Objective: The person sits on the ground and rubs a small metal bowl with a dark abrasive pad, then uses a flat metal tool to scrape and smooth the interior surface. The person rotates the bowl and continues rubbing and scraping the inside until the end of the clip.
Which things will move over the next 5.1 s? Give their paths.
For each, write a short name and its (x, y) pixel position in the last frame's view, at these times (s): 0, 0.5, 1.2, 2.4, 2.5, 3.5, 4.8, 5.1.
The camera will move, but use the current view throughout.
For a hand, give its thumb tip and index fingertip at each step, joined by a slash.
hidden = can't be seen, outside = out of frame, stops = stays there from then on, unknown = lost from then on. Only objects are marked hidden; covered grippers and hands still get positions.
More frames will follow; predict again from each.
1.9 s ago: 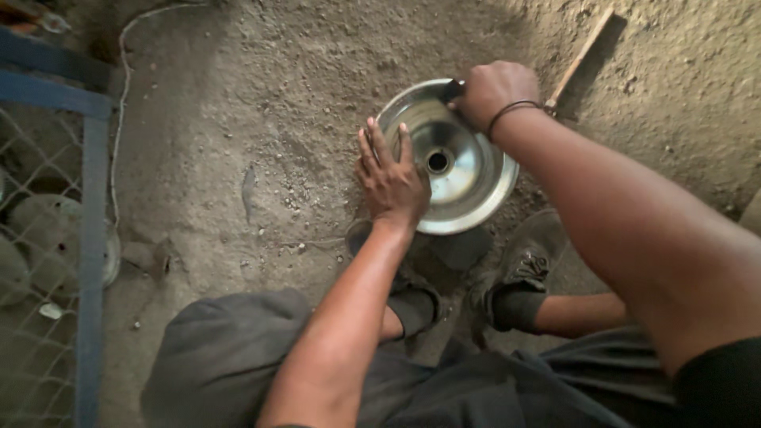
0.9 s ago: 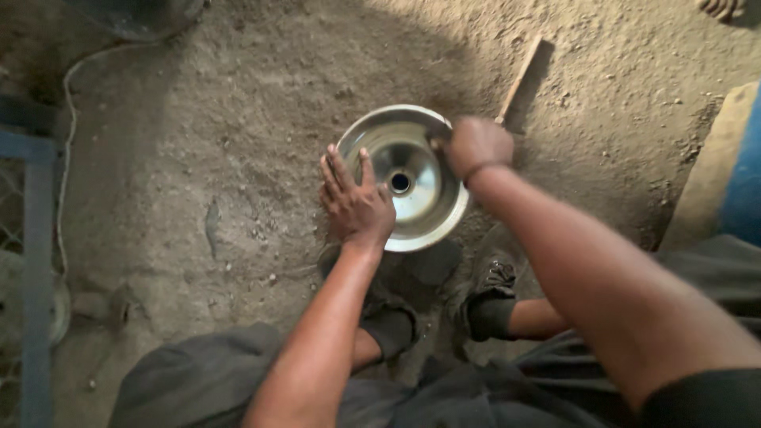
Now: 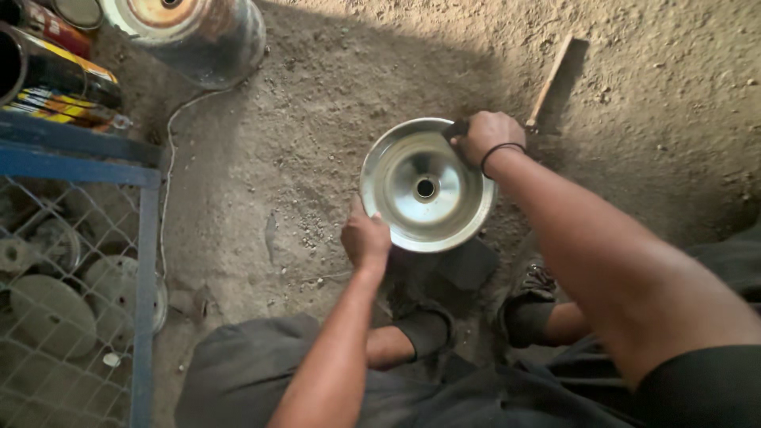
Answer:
dark abrasive pad: (455, 131) (492, 202) (487, 176) (499, 163) (496, 163) (499, 159) (502, 168) (474, 133)
left hand: (376, 212)/(363, 196) (391, 143)/(399, 120) (435, 193)/(404, 158) (443, 198)/(409, 161) (445, 197)/(410, 162) (440, 197)/(408, 161) (438, 204)/(410, 167) (434, 201)/(409, 164)
right hand: (451, 140)/(471, 136) (485, 197)/(509, 205) (476, 174)/(508, 169) (486, 165)/(514, 156) (490, 166)/(514, 167) (488, 161)/(513, 164) (492, 169)/(509, 171) (474, 136)/(485, 136)

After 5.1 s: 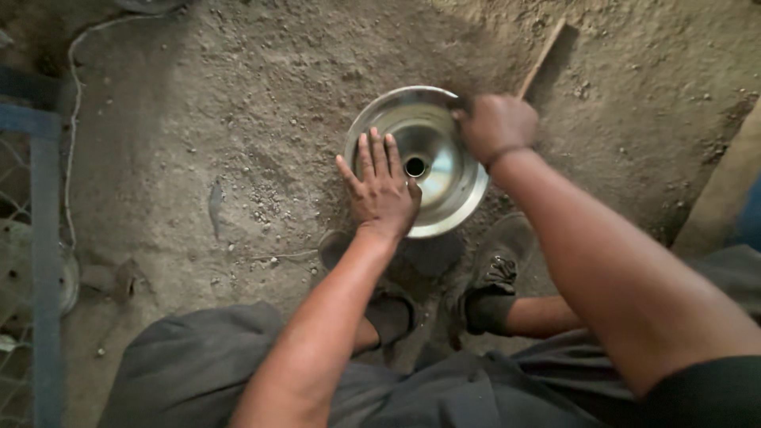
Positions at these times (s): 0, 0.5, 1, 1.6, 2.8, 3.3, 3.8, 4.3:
dark abrasive pad: (459, 107) (447, 93) (424, 90) (418, 91) (475, 124) (476, 122) (472, 120) (467, 121)
right hand: (459, 111)/(469, 112) (446, 106)/(469, 110) (425, 99)/(446, 102) (421, 98)/(444, 101) (465, 130)/(486, 142) (464, 128)/(486, 135) (462, 130)/(483, 134) (458, 123)/(479, 133)

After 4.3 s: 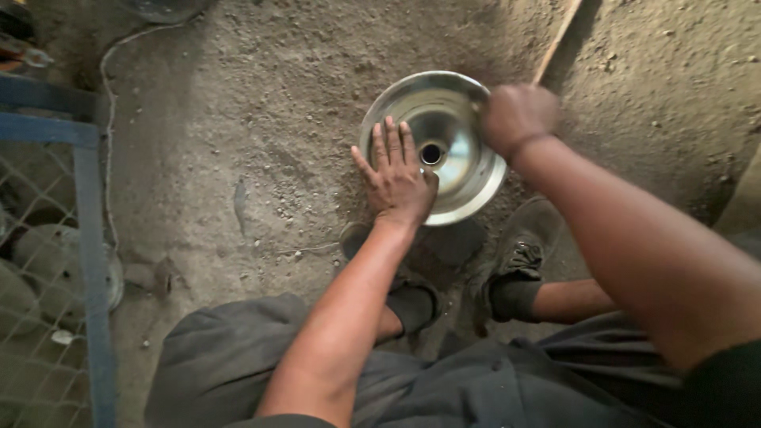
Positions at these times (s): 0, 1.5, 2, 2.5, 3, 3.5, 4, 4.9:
dark abrasive pad: (482, 105) (470, 84) (466, 79) (465, 79) (465, 83) (471, 89) (481, 102) (499, 118)
right hand: (472, 107)/(495, 116) (466, 92)/(491, 95) (460, 90)/(488, 95) (458, 91)/(493, 85) (462, 92)/(492, 91) (468, 94)/(491, 96) (475, 106)/(499, 111) (493, 123)/(517, 129)

